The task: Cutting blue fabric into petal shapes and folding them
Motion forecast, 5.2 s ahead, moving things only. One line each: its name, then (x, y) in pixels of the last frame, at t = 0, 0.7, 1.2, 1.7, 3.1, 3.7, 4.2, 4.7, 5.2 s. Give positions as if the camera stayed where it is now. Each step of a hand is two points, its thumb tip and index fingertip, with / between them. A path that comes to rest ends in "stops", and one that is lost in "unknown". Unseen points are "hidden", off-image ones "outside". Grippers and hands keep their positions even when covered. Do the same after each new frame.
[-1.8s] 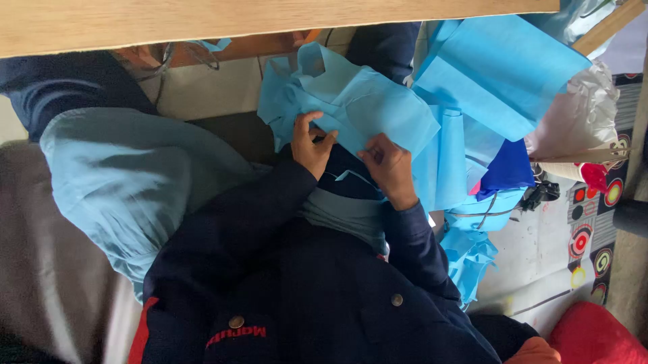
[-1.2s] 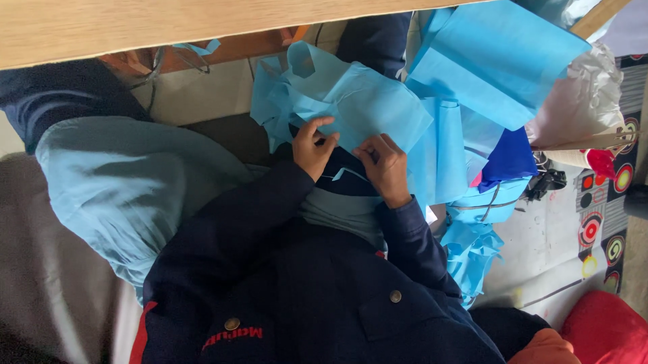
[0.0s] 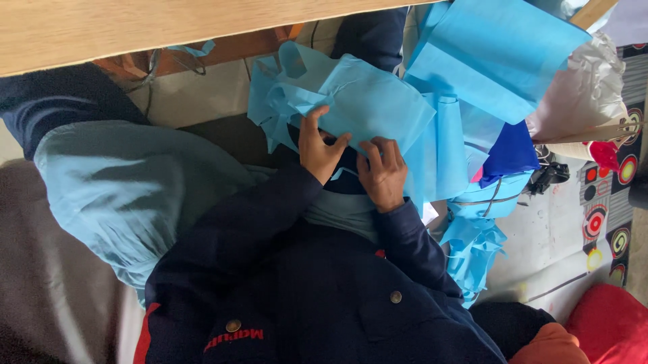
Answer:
light blue fabric sheet with cut edges: (347, 104) (346, 93) (346, 93) (348, 100) (371, 96) stops
black-handled scissors: hidden outside outside outside (384, 207) (375, 176) (376, 174) (374, 176) (371, 176)
left hand: (347, 133)/(326, 109) (357, 125)/(329, 102) (356, 125)/(345, 110) (357, 129)/(344, 112) (369, 121)/(354, 98) (371, 135)/(356, 112) stops
right hand: (364, 148)/(362, 146) (369, 136)/(368, 144) (369, 139)/(367, 142) outside (405, 227)/(375, 212) (382, 197)/(371, 174) (380, 197)/(372, 172) (373, 198)/(368, 174) (367, 200)/(367, 175)

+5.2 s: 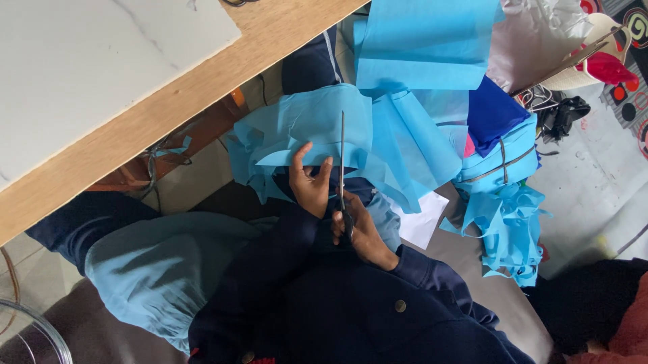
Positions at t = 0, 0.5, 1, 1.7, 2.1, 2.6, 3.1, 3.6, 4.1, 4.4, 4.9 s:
light blue fabric sheet with cut edges: (314, 129) (312, 128) (312, 127) (317, 124) (318, 128) (315, 130) (303, 123) stops
black-handled scissors: (342, 190) (343, 189) (343, 189) (378, 209) (362, 205) (356, 208) (355, 208) (349, 210) stops
left hand: (327, 158)/(308, 145) (326, 157)/(306, 143) (324, 157)/(305, 141) (294, 143)/(280, 121) (300, 153)/(286, 127) (302, 161)/(286, 130) (293, 157)/(276, 125) (287, 158)/(272, 127) (289, 162)/(270, 127) stops
right hand: (335, 214)/(335, 192) (338, 213)/(335, 192) (341, 215)/(335, 194) (398, 228)/(371, 221) (370, 225)/(349, 207) (357, 235)/(343, 202) (360, 239)/(345, 207) (348, 242)/(335, 210) (342, 243)/(333, 209) (343, 246)/(334, 211) (345, 249)/(338, 213)

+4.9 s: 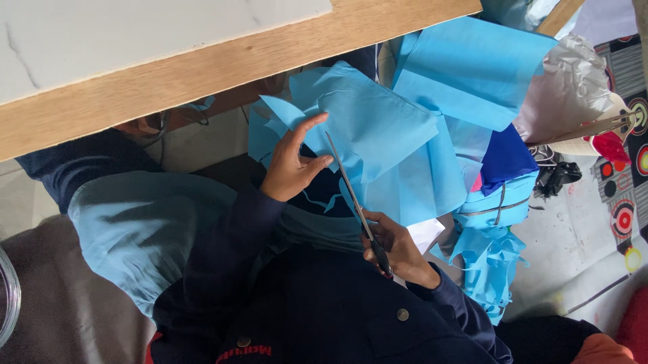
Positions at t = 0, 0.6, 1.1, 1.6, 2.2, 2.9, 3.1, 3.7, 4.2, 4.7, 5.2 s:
light blue fabric sheet with cut edges: (354, 117) (359, 127) (358, 125) (357, 130) (357, 135) (358, 137) (350, 130) (351, 143) (345, 137) (338, 130) (349, 126)
black-handled scissors: (362, 217) (362, 215) (362, 215) (364, 217) (363, 216) (361, 217) (377, 235) (462, 30) outside outside outside
left hand: (329, 157)/(324, 116) (341, 166)/(337, 121) (339, 165)/(333, 115) (341, 168)/(334, 115) (342, 175)/(332, 112) (342, 181)/(329, 112) (332, 171)/(314, 103) (326, 176)/(308, 108) (323, 171)/(303, 106) (320, 163)/(297, 101) (335, 166)/(312, 107)
right hand: (361, 253)/(358, 216) (361, 251)/(355, 214) (358, 252)/(356, 213) (362, 256)/(359, 218) (358, 255)/(358, 214) (365, 260)/(356, 220) (394, 276)/(372, 238) (441, 84)/(467, 31) outside (408, 14)/(412, 2) (335, 176)/(341, 164)

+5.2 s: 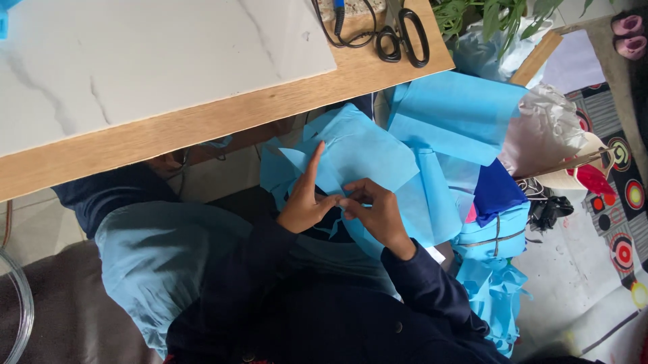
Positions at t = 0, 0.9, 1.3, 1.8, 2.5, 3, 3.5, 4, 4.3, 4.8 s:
light blue fabric sheet with cut edges: (352, 157) (342, 181) stops
left hand: (340, 192)/(321, 141) (300, 179)/(272, 166) (293, 173)/(261, 165) (292, 173)/(291, 175) (292, 177)/(291, 165) (301, 183)/(289, 163) (292, 177)/(292, 180) (290, 176)/(293, 173) (298, 182)/(290, 165) (315, 196)/(291, 159)
right hand: (341, 200)/(345, 190) (333, 223)/(337, 225) (328, 226)/(330, 231) (329, 225)/(332, 228) (331, 222)/(332, 225) stops

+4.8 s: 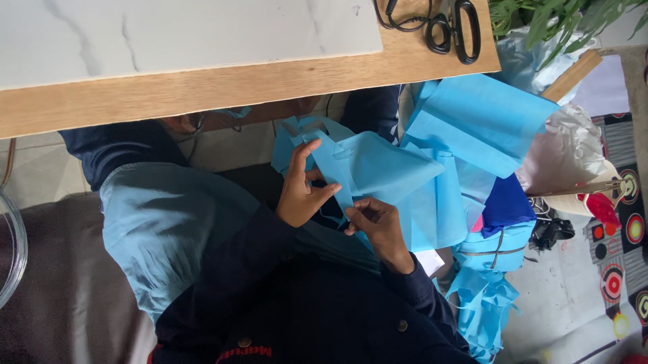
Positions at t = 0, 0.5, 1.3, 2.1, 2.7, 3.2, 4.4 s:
light blue fabric sheet with cut edges: (362, 169) (364, 170) (361, 165) (373, 162) (379, 169) (378, 170) (369, 176)
black-handled scissors: (452, 18) (452, 18) (483, 20) (391, 260) (367, 224) (367, 226) (361, 230)
left hand: (337, 185)/(319, 143) (337, 184)/(320, 141) (325, 176)/(306, 134) (328, 169)/(307, 127) (345, 187)/(327, 139) (346, 188)/(327, 140) (330, 176)/(323, 144)
right hand: (347, 211)/(348, 213) (394, 197)/(390, 185) (472, 46)/(496, 15) (395, 262)/(386, 267) (371, 269)/(357, 225) (363, 271)/(359, 225) (352, 274)/(356, 227)

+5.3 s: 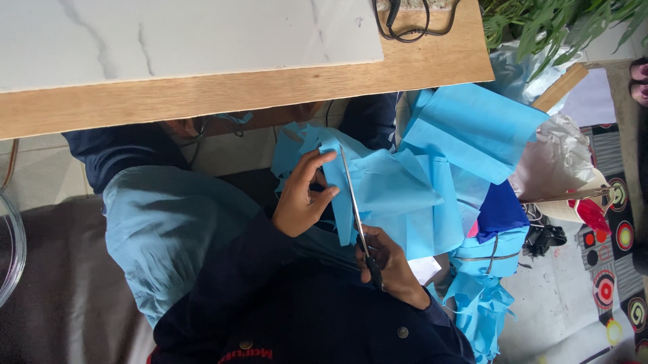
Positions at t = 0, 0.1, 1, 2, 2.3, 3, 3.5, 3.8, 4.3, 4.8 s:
left hand: (337, 188)/(333, 155) (337, 189)/(334, 154) (334, 190)/(325, 170) (340, 198)/(341, 172) (339, 199)/(342, 173) (338, 200)/(339, 172) (341, 207)/(346, 177) (341, 208)/(347, 181) (337, 213)/(341, 185) (339, 217)/(349, 189)
right hand: (354, 273)/(357, 228) (353, 273)/(357, 228) (353, 268)/(355, 231) (359, 271)/(353, 225) (359, 271)/(354, 227) (351, 273)/(354, 227) (362, 271)/(352, 224) (356, 269)/(354, 224) (359, 274)/(356, 225) (368, 273)/(359, 224)

